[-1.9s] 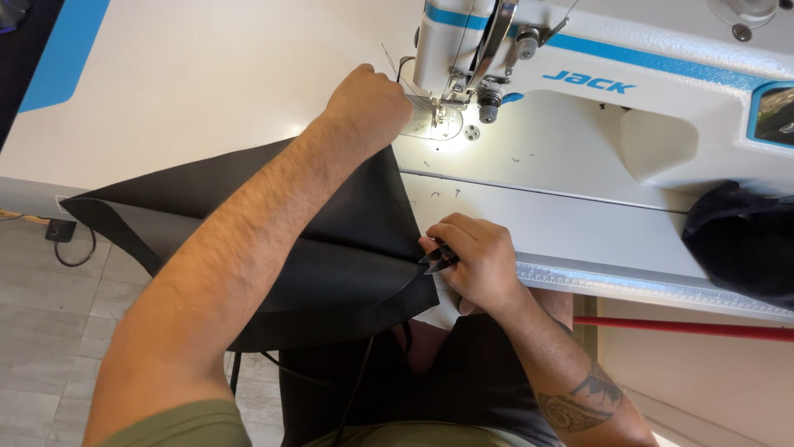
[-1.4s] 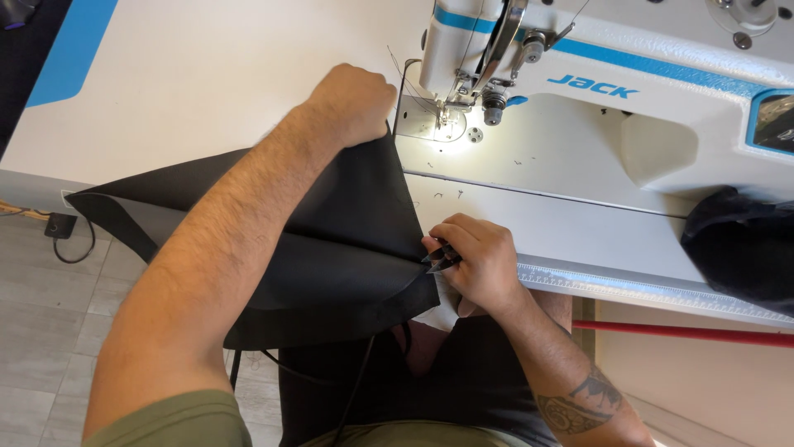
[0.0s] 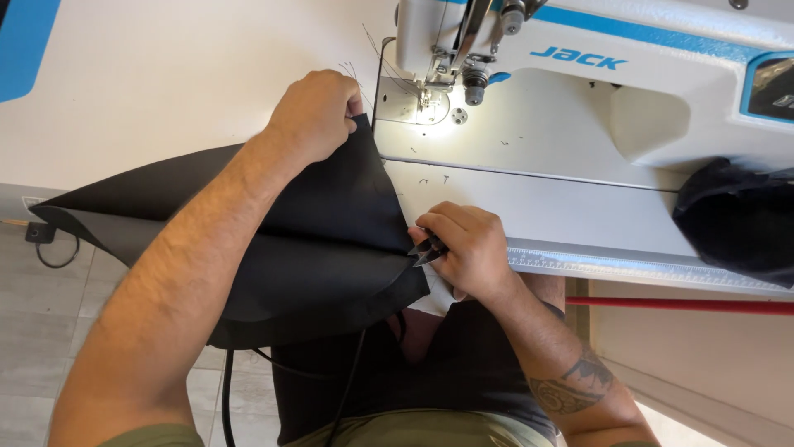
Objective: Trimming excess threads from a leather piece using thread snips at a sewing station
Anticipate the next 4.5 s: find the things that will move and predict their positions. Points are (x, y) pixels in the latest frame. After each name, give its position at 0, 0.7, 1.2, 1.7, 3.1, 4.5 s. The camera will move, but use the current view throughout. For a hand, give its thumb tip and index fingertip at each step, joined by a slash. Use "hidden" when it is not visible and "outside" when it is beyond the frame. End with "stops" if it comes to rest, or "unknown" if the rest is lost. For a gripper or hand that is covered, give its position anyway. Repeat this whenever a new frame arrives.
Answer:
black leather piece with cord: (270, 236) (241, 224) (222, 231) (212, 234) (231, 222) (238, 230)
black thread snips: (429, 250) (406, 177) (376, 188) (375, 187) (404, 167) (395, 143)
left hand: (344, 122)/(353, 119) (354, 147)/(353, 171) (347, 142)/(344, 165) (353, 144)/(345, 165) (357, 149)/(348, 160) (350, 130)/(349, 133)
right hand: (415, 223)/(421, 227) (377, 158)/(372, 160) (359, 171)/(367, 169) (367, 168)/(370, 167) (372, 161)/(373, 161) (367, 137)/(368, 133)

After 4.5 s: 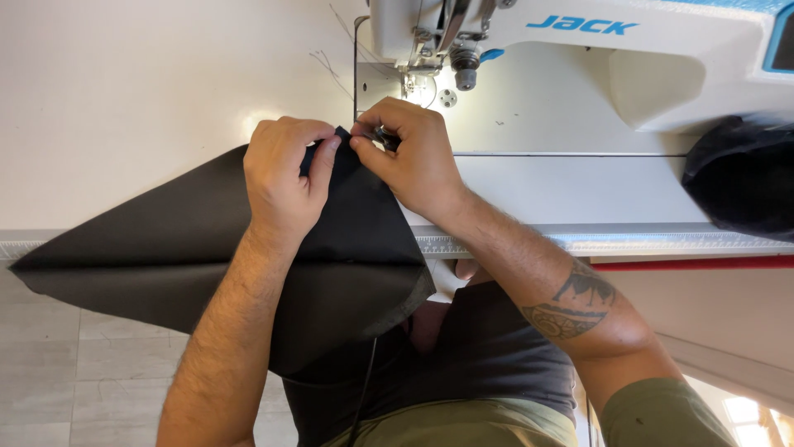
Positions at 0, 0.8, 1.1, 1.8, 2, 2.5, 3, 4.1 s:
black leather piece with cord: (226, 258) (225, 260) (226, 258) (239, 249) (236, 255) (230, 241) (297, 279) (297, 279)
black thread snips: (385, 139) (366, 143) (368, 140) (491, 185) (489, 192) (488, 193) (454, 163) (479, 159)
left hand: (334, 131)/(333, 135) (336, 136)/(339, 157) (338, 139)/(332, 165) (349, 131)/(352, 139) (386, 201)/(384, 188) (359, 162)/(374, 117) (446, 300)/(453, 278) unknown
right hand: (354, 137)/(355, 131) (352, 137)/(352, 138) (355, 141)/(356, 138) (457, 176)/(466, 184) (458, 181)/(466, 191) (462, 182)/(470, 192) (440, 185)/(461, 150) outside

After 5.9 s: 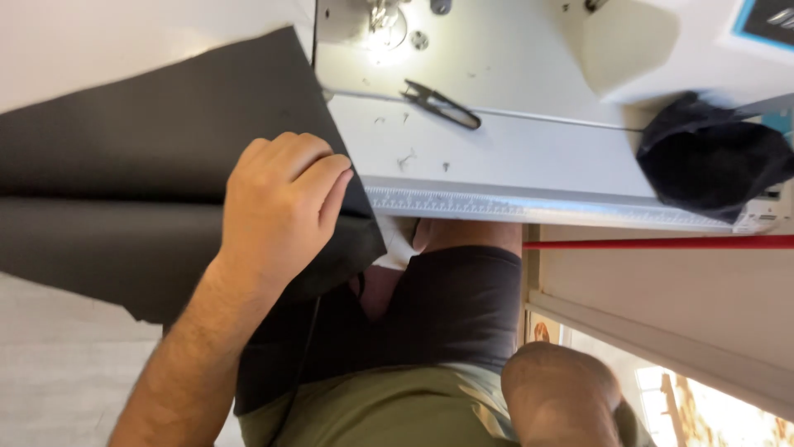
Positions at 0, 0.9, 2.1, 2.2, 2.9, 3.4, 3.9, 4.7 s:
black leather piece with cord: (198, 192) (194, 194) (175, 190) stops
left hand: (335, 158)/(332, 176) (363, 231)/(333, 206) (329, 170)/(330, 108) (298, 164)/(306, 114) (351, 158)/(350, 168) (333, 150)/(321, 149) (314, 147)/(317, 163) (296, 181)/(291, 161)
right hand: outside (351, 137)/(355, 142) (402, 243)/(411, 250) (407, 240)/(417, 249) (382, 271)/(395, 277) (355, 317)/(368, 314) (365, 310)/(378, 305) (377, 292)/(390, 288)

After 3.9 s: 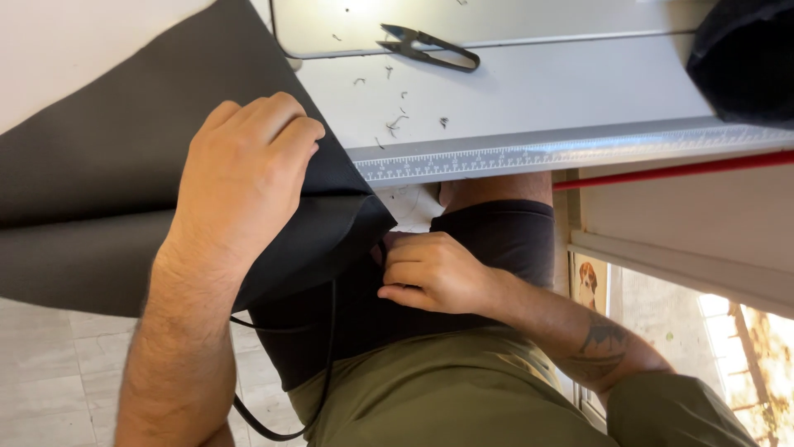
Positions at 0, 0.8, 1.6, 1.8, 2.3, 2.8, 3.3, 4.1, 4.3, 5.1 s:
black leather piece with cord: (167, 192) (167, 192) (198, 194) (191, 197) (194, 196) (191, 199) (191, 197) (195, 193) (185, 197) (181, 199)
black thread snips: (429, 48) (429, 48) (429, 48) (429, 48) (429, 48) (429, 48) (429, 48) (429, 48) (429, 48) (398, 189)
left hand: (297, 130)/(302, 147) (280, 172)/(268, 152) (349, 226)/(335, 216) (346, 228)/(334, 216) (348, 227)/(333, 215) (345, 227)/(333, 214) (343, 224)/(333, 216) (322, 240)/(332, 228) (321, 245)/(329, 241) (327, 265)/(321, 275)
right hand: (378, 293)/(394, 286) (387, 275)/(402, 268) (365, 198)/(362, 203) (365, 201)/(375, 212) (373, 204)/(382, 208) (362, 197)/(377, 213) (395, 275)/(405, 266) (385, 193)/(377, 197) (376, 182)/(372, 179) (410, 179)/(385, 166)

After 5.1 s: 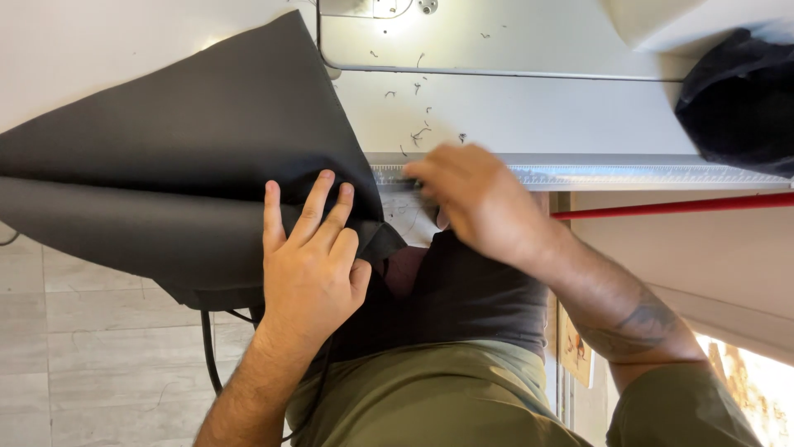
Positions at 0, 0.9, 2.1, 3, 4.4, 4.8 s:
black leather piece with cord: (217, 180) (214, 185) (186, 190) (229, 198) hidden (127, 38)
black thread snips: (419, 189) (392, 218) (381, 224) (411, 255) (337, 250) (395, 267)
left hand: (346, 254)/(341, 263) (344, 251)/(338, 260) (348, 252)/(347, 243) (267, 113)/(199, 49) unknown
right hand: (431, 181)/(410, 167) (387, 219)/(416, 225) (399, 222)/(409, 227) (394, 256)/(401, 258) (306, 247)/(328, 258) (363, 271)/(391, 277)

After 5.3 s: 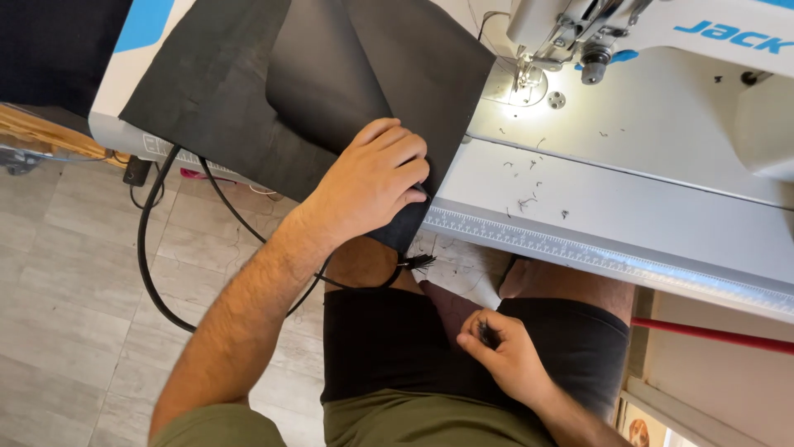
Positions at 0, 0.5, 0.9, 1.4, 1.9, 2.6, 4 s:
black leather piece with cord: (323, 106) (323, 109) (330, 102) (327, 102) (309, 96) (310, 95) (308, 109)
black thread snips: (488, 334) (493, 269) (462, 203) (446, 199) (447, 193) (448, 214) (420, 211)
left hand: (421, 195)/(415, 176) (423, 219)/(421, 182) (423, 225)/(415, 182) (426, 223)/(412, 180) (424, 227)/(409, 183) (429, 214)/(409, 182) (414, 210)/(393, 193)
right hand: (460, 331)/(478, 342) (473, 298)/(477, 252) (448, 215)/(463, 181) (440, 199)/(459, 200) (443, 194)/(463, 200) (439, 219)/(451, 207) (421, 210)/(444, 222)

